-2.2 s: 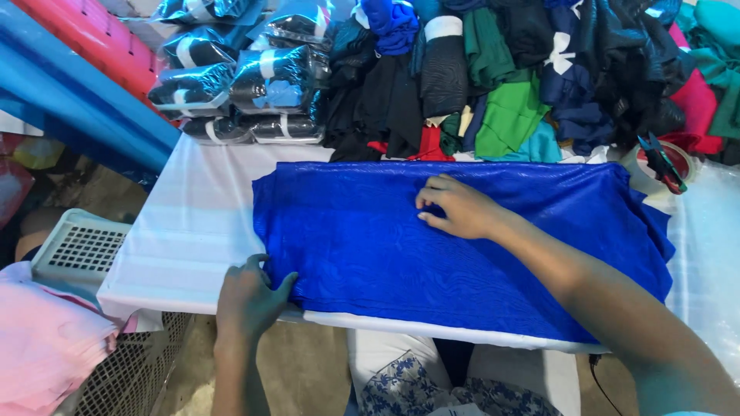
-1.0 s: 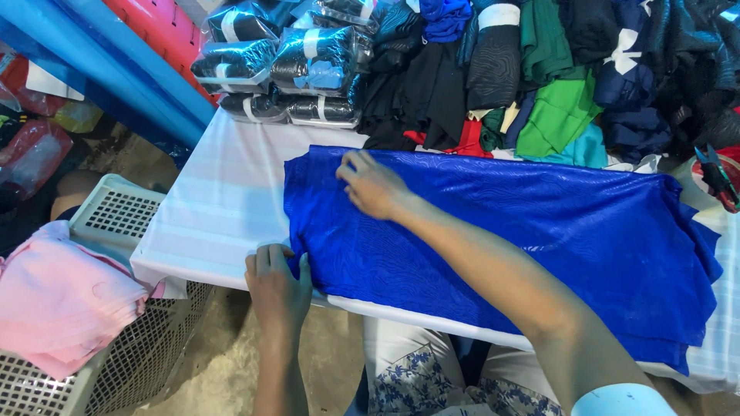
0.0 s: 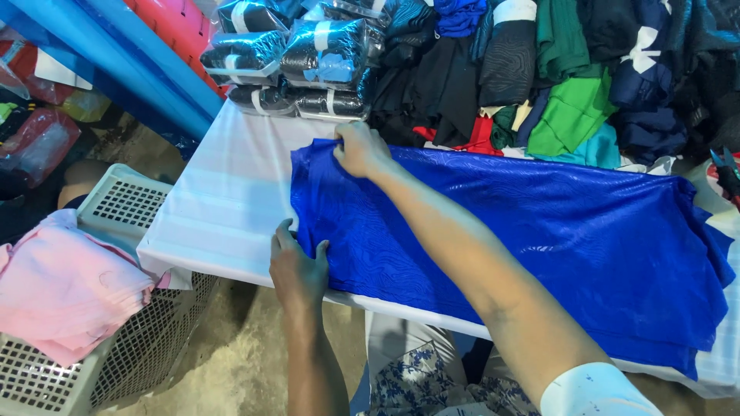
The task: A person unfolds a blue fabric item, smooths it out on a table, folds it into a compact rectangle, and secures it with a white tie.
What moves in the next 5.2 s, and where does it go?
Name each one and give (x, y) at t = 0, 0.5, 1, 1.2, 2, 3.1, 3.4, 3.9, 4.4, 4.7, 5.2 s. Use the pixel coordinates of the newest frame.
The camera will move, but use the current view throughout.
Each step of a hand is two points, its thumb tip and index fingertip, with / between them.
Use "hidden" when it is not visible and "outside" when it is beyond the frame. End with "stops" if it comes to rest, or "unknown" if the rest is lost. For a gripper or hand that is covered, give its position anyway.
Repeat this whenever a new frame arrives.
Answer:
shiny royal blue fabric: (499, 238) (502, 246) (513, 250) (538, 252) (551, 252) (550, 251) (554, 248) (553, 253) (542, 257) stops
left hand: (324, 242)/(288, 221) (319, 234)/(303, 229) (355, 246)/(334, 233) (411, 271)/(424, 245) (471, 293)/(514, 274) (451, 190)/(458, 157) (452, 201)/(451, 156) (427, 149)/(418, 132) (410, 153)/(405, 146) (426, 199)/(422, 164) (456, 220)/(445, 174)
right hand: (337, 146)/(339, 143) (345, 139)/(338, 143) (399, 141)/(381, 132) (431, 122)/(425, 135) (497, 174)/(471, 165) (509, 165)/(505, 150) (439, 307)/(434, 256) (400, 292)/(398, 292) (392, 300)/(399, 301) (468, 224)/(472, 177) (522, 237)/(539, 187)

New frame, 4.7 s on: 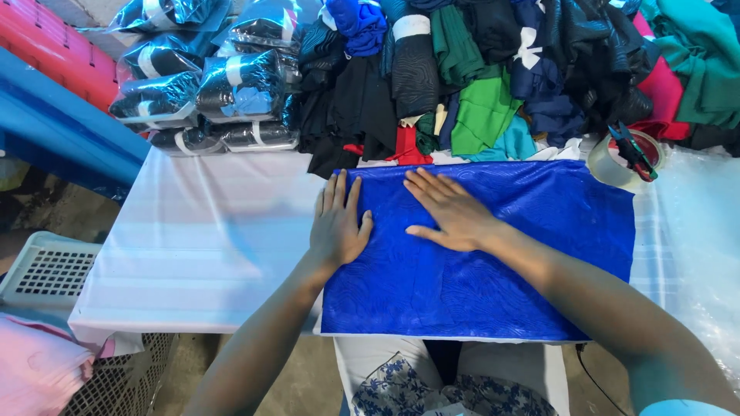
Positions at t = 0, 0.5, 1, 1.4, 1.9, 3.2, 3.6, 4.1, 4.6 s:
shiny royal blue fabric: (474, 252) (478, 250) (473, 249) (464, 255) (464, 258) (429, 247) (422, 247) stops
left hand: (366, 213)/(358, 180) (397, 229)/(381, 186) (507, 186)/(510, 166) (566, 171)/(574, 148) (569, 164)/(576, 162) (433, 155)/(442, 161) (414, 159)/(429, 160) (435, 222)/(442, 192) (417, 211)/(432, 178)
right hand: (408, 231)/(405, 185) (460, 235)/(468, 185) (606, 209)/(619, 224) (595, 300)/(630, 324) (619, 308)/(628, 321) (456, 312)/(446, 295) (423, 319)/(402, 304) (471, 272)/(452, 261) (492, 209)/(498, 199)

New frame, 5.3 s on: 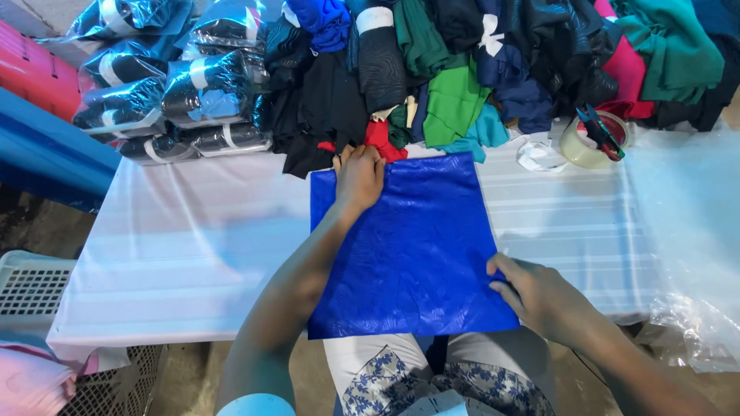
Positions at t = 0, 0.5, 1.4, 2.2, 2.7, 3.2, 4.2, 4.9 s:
left hand: (381, 160)/(376, 166) (395, 157)/(396, 148) (415, 202)/(408, 163) (354, 192)/(363, 169) (345, 186)/(347, 161) (316, 181)/(316, 173) (316, 171)/(315, 165) (327, 301)/(312, 265)
right hand: (493, 288)/(490, 281) (442, 182)/(438, 176) (415, 195)/(417, 160) (382, 262)/(380, 243) (386, 248)/(385, 242) (467, 161)/(472, 155) (473, 150)/(475, 145) (352, 210)/(316, 199)

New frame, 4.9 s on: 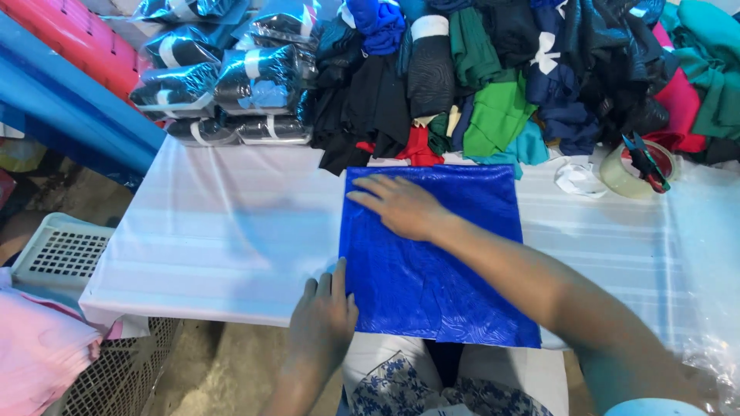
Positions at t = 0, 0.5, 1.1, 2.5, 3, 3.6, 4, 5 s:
shiny royal blue fabric: (436, 251) (430, 252) (436, 255) (485, 248) (486, 253) (487, 252) (489, 248) (490, 255)
left hand: (353, 295)/(341, 258) (354, 312)/(326, 290) (347, 303)/(342, 309) (527, 327)/(542, 322) (532, 335)/(545, 334) (455, 200)/(463, 169) (452, 193)/(459, 163) (455, 240)/(444, 227)
right hand: (384, 209)/(350, 194) (348, 192)/(328, 186) (355, 170)/(349, 173) (513, 166)/(507, 160) (516, 174)/(513, 160) (482, 202)/(474, 173) (434, 320)/(426, 258) (432, 218)/(443, 209)

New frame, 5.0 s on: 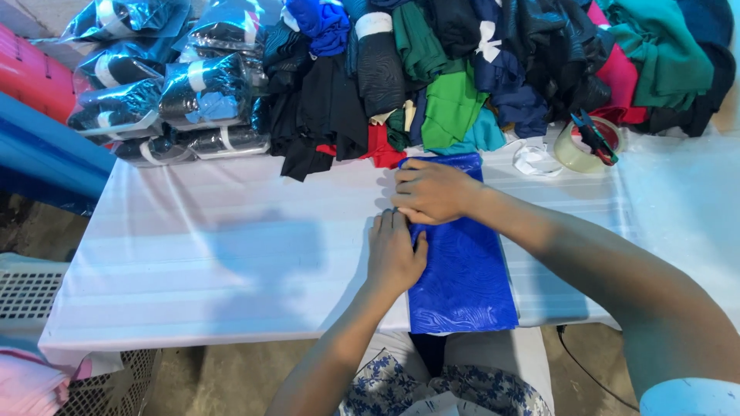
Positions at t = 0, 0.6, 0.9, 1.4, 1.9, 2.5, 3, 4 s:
shiny royal blue fabric: (457, 243) (454, 241) (423, 217) (415, 226) (403, 214) (406, 209) (415, 209) (410, 203)
left hand: (422, 232)/(410, 221) (429, 269)/(439, 252) (357, 225)/(369, 230) (310, 192)/(322, 201) (315, 184)/(313, 196) (384, 207)/(366, 173) (385, 191)/(370, 160) (378, 186)/(384, 161)
right hand: (397, 213)/(408, 203) (425, 173)/(434, 167) (437, 171)/(442, 161) (440, 180)/(444, 184) (436, 173)/(445, 159) (417, 217)/(435, 174) (449, 194)/(459, 160) (456, 166)/(464, 157)

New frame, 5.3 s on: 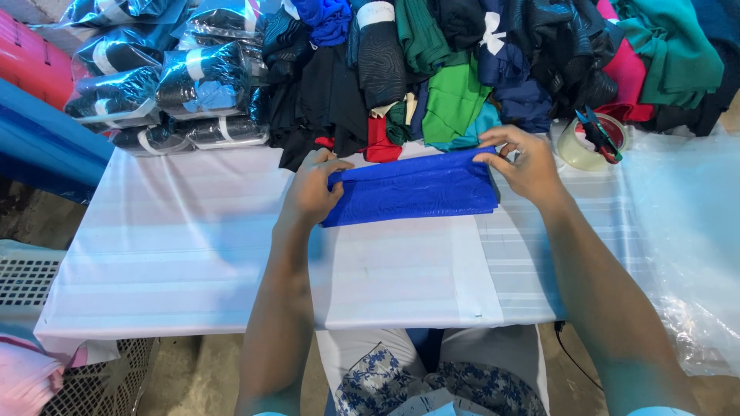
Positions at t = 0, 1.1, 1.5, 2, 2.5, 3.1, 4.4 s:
left hand: (339, 181)/(349, 166) (355, 227)/(355, 200) (372, 211)/(378, 190) (358, 201)/(362, 191) (353, 188)/(354, 183) (349, 200)/(350, 196) (364, 203)/(365, 164)
right hand: (477, 154)/(481, 136) (482, 212)/(478, 195) (475, 200)/(475, 186) (475, 212)/(473, 192) (471, 193)/(471, 180) (467, 186)/(471, 190) (446, 209)/(436, 172)

